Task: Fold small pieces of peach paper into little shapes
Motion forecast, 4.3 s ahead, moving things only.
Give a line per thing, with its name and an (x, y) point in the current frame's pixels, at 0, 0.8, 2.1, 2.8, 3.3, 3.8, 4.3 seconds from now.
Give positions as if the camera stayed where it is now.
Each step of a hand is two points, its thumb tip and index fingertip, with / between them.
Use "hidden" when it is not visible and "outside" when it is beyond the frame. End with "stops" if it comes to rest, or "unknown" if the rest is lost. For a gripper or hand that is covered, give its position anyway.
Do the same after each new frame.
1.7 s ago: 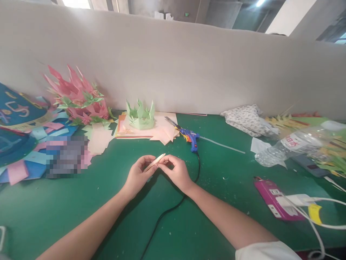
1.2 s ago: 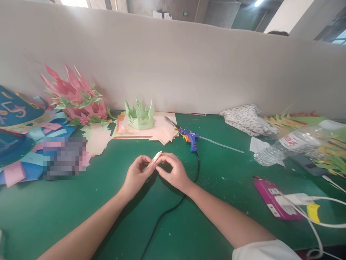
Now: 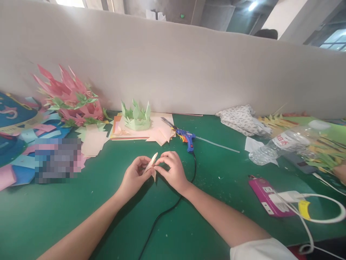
left hand: (153, 168)/(151, 163) (151, 167)/(149, 162) (152, 165)/(153, 165) (154, 167)/(153, 163) (151, 169)/(150, 169) stops
right hand: (154, 166)/(156, 166) (152, 172)/(154, 167) (159, 163)/(161, 159) (158, 166)/(156, 165) (156, 167)/(154, 167) stops

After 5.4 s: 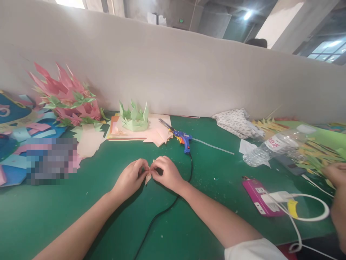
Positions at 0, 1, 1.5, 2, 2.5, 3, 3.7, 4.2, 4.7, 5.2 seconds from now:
folded peach paper flower: (149, 173) (150, 170) (151, 172) (152, 171) (150, 175) (150, 172) (150, 169) (152, 171) (148, 167) (146, 163)
blue hot glue gun: (184, 138) (184, 138) (184, 138) (184, 138) (184, 138) (184, 138) (183, 137) (186, 135) (175, 138) (168, 146)
left hand: (146, 170)/(148, 170) (147, 171)/(147, 171) (148, 171)/(148, 173) (148, 172)/(151, 173) (147, 174)/(147, 176) (148, 172)/(148, 175) (147, 167)/(149, 167) (150, 169)/(153, 172) (150, 167)/(147, 164) (148, 165)/(146, 160)
right hand: (153, 171)/(152, 171) (153, 173)/(152, 170) (155, 172)/(153, 171) (157, 172)/(154, 172) (153, 174)/(155, 175) (153, 169)/(154, 171) (178, 144)/(181, 145) (187, 145)/(187, 142) (175, 147)/(174, 146) (170, 156)/(168, 158)

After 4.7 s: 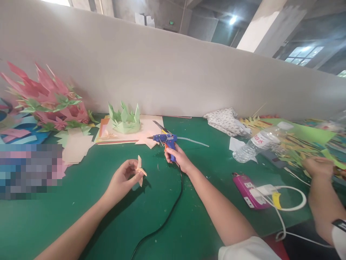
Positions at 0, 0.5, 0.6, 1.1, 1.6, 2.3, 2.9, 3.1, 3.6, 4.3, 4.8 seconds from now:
folded peach paper flower: (140, 171) (138, 167) (137, 167) (135, 165) (136, 166) (135, 165) (135, 165) (135, 165) (135, 164) (140, 167) (142, 170)
blue hot glue gun: (167, 140) (160, 148) (160, 149) (156, 154) (156, 156) (156, 155) (159, 152) (159, 152) (169, 142) stops
left hand: (142, 171)/(139, 168) (140, 169)/(138, 164) (140, 168)/(138, 162) (138, 167)/(136, 160) (139, 168)/(137, 161) (139, 166)/(135, 160) (137, 166)/(133, 162) (137, 166)/(133, 162) (137, 166)/(133, 164) (140, 172)/(139, 169) (141, 173)/(143, 168)
right hand: (167, 149)/(166, 148) (163, 158)/(161, 160) (163, 160)/(159, 160) (160, 164)/(157, 164) (159, 163)/(160, 166) (158, 163)/(160, 166) (160, 160)/(161, 162) (161, 160)/(161, 162) (169, 147)/(173, 148) (145, 176)/(147, 169) (147, 170)/(145, 165)

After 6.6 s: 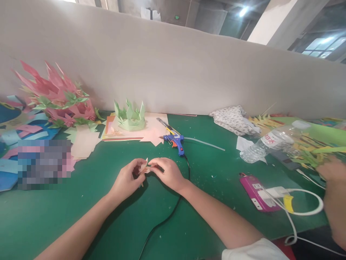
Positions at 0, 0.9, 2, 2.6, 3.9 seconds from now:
right hand: (151, 168)/(148, 166) (151, 168)/(147, 168) (153, 170)/(152, 170) (153, 171)/(153, 172) (153, 165)/(154, 167)

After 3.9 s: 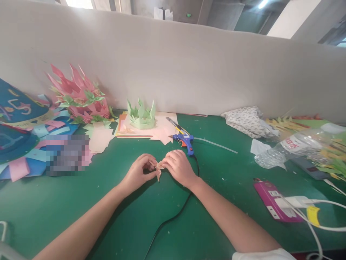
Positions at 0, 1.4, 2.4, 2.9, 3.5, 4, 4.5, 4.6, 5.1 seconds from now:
folded peach paper flower: (158, 169) (158, 173) (158, 164) (158, 163) (133, 137) (134, 134) stops
large notched peach paper scrap: (164, 135) (164, 135) (164, 135) (164, 135) (164, 135) (164, 135) (165, 137) (166, 139) (164, 144)
left hand: (159, 172)/(156, 168) (159, 174)/(158, 169) (157, 166)/(152, 164) (157, 164)/(153, 162) (137, 138)/(131, 138) (136, 133)/(132, 133) (165, 134)/(169, 130) (168, 134)/(172, 130) (161, 144)/(164, 143)
right hand: (163, 163)/(164, 165) (164, 169)/(164, 171) (168, 158)/(167, 159) (169, 159)/(166, 159) (167, 160)/(169, 163) (169, 160)/(170, 166) (178, 150)/(178, 149) (181, 148)/(186, 139) (195, 147)/(196, 137)

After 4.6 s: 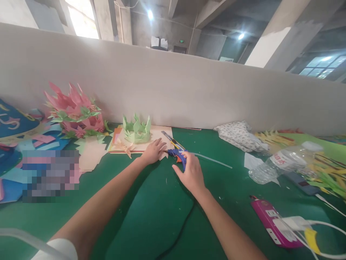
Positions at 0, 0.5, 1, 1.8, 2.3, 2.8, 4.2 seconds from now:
blue hot glue gun: (179, 155) (185, 152) (187, 152) (192, 150) stops
yellow utility knife: (172, 141) (172, 141) (172, 141) (173, 147) (172, 148) (168, 146) (168, 146)
large notched peach paper scrap: (161, 154) (159, 160) (153, 181) (151, 184) stops
small peach paper triangle: hidden hidden (156, 159) (156, 159) (156, 159) (161, 164) (150, 189)
left hand: (163, 149)/(167, 145) (156, 160)/(159, 158) (151, 170)/(150, 164) (170, 158)/(171, 156) (162, 145)/(167, 145) (164, 165)/(166, 157) (148, 173)/(150, 176)
right hand: (176, 165)/(181, 155) (190, 162)/(191, 153) (179, 164)/(178, 157) (196, 161)/(197, 151) (194, 158)/(198, 152) (179, 160)/(179, 162) (159, 181)/(150, 173)

